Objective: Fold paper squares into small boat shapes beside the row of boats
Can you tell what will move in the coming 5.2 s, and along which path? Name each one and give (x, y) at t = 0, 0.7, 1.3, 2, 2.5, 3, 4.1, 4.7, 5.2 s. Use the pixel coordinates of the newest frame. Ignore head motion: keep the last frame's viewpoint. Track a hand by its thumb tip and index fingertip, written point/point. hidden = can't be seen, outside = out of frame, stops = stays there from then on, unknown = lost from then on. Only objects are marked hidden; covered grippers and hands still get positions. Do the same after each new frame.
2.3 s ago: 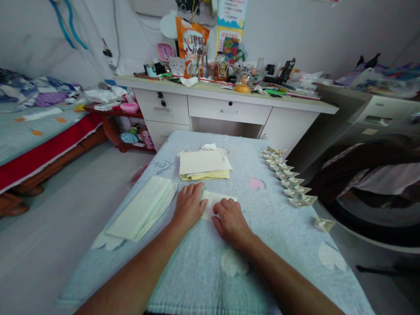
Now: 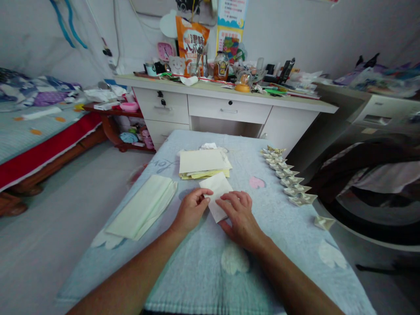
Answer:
cream folded paper sheet: (217, 195) (218, 199) (218, 201) (219, 202) (219, 201) (220, 201) (221, 202) (220, 201) (217, 199)
left hand: (209, 199)/(212, 194) (207, 206)/(215, 200) (212, 217)/(214, 216) (211, 211)/(212, 211) (211, 211)/(213, 211) (213, 212)/(219, 207) (212, 213)/(222, 207) (210, 211)/(214, 190) (212, 207)/(209, 181)
right hand: (221, 221)/(215, 203) (225, 221)/(219, 217) (225, 218)/(224, 219) (227, 210)/(230, 214) (227, 209)/(230, 214) (227, 209)/(230, 214) (231, 215)/(240, 187) (226, 215)/(233, 201) (230, 214)/(230, 199)

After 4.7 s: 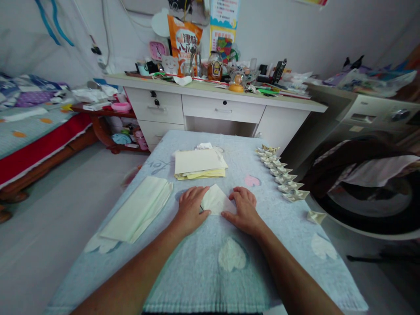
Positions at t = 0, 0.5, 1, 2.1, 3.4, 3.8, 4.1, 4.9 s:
left hand: (207, 210)/(210, 189) (208, 206)/(205, 181) (208, 197)/(193, 176) (213, 215)/(222, 217) (216, 214)/(211, 219) (215, 212)/(210, 217) stops
right hand: (223, 214)/(229, 200) (226, 213)/(226, 198) (227, 200)/(236, 182) (228, 198)/(237, 180) (224, 218)/(225, 221) (225, 217)/(222, 212) (222, 213)/(222, 211) (221, 211)/(220, 209)

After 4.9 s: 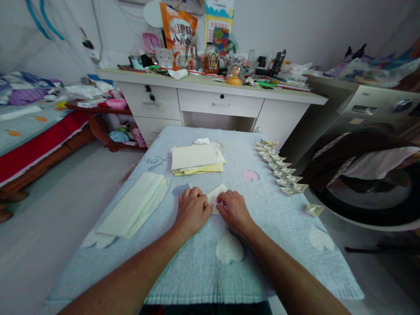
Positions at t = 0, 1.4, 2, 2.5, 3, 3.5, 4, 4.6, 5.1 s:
left hand: (211, 205)/(206, 209) (211, 206)/(217, 203) (213, 207)/(218, 203) (213, 208)/(217, 203) (213, 209)/(217, 203) (206, 210)/(206, 201) (204, 209)/(203, 206) (204, 211)/(203, 207) (204, 209)/(205, 198)
right hand: (218, 206)/(218, 203) (220, 209)/(220, 205) (230, 204)/(223, 205) (228, 208)/(223, 206) (217, 211)/(222, 204) (218, 211)/(222, 204) (210, 210)/(221, 203) (220, 213)/(222, 204) (224, 214)/(222, 207)

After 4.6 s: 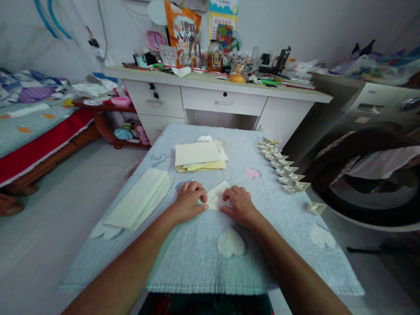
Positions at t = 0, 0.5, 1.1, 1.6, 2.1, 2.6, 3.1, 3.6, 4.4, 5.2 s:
left hand: (206, 207)/(205, 203) (206, 204)/(207, 194) (215, 202)/(211, 193) (215, 203)/(217, 181) (215, 203)/(214, 176) (220, 201)/(220, 190) (219, 197)/(219, 193) (219, 199)/(219, 194) (215, 192)/(215, 192) (215, 192)/(214, 192)
right hand: (222, 209)/(224, 200) (226, 210)/(224, 203) (223, 205)/(228, 188) (223, 201)/(225, 191) (225, 199)/(226, 198) (226, 195)/(227, 195) (223, 197)/(224, 201) (223, 196)/(226, 205) (227, 195)/(231, 202) (226, 196)/(227, 202)

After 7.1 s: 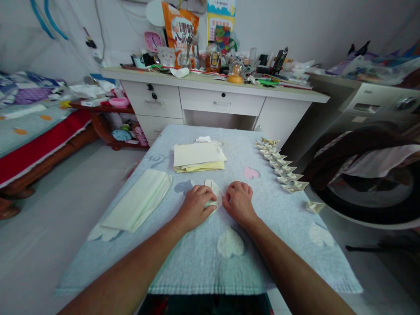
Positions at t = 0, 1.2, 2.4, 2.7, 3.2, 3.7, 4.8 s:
cream folded paper sheet: (215, 194) (213, 198) (214, 194) (217, 196) (217, 204) (219, 207) (218, 208)
left hand: (216, 207)/(217, 203) (207, 216)/(216, 202) (206, 187)/(198, 181) (208, 194)/(207, 186) (211, 201)/(216, 196) (213, 206)/(221, 204) (211, 208)/(217, 201)
right hand: (224, 197)/(226, 199) (222, 201)/(224, 194) (224, 194)/(229, 183) (225, 195)/(229, 188) (226, 201)/(223, 193) (225, 203)/(220, 199) (224, 205)/(218, 205)

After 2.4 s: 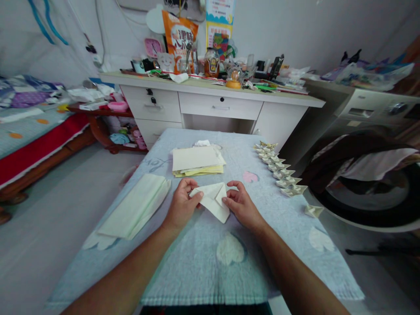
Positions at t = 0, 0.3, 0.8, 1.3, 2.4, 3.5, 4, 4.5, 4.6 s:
cream folded paper sheet: (213, 199) (216, 201) (216, 209) (218, 213) (217, 213) stops
left hand: (205, 192)/(197, 186) (207, 199)/(206, 191) (210, 206)/(215, 201) (212, 211)/(220, 209) (210, 214)/(216, 206) (213, 211)/(215, 212) stops
right hand: (223, 199)/(228, 188) (224, 200)/(228, 192) (225, 206)/(223, 198) (224, 208)/(219, 204) (223, 210)/(218, 210) stops

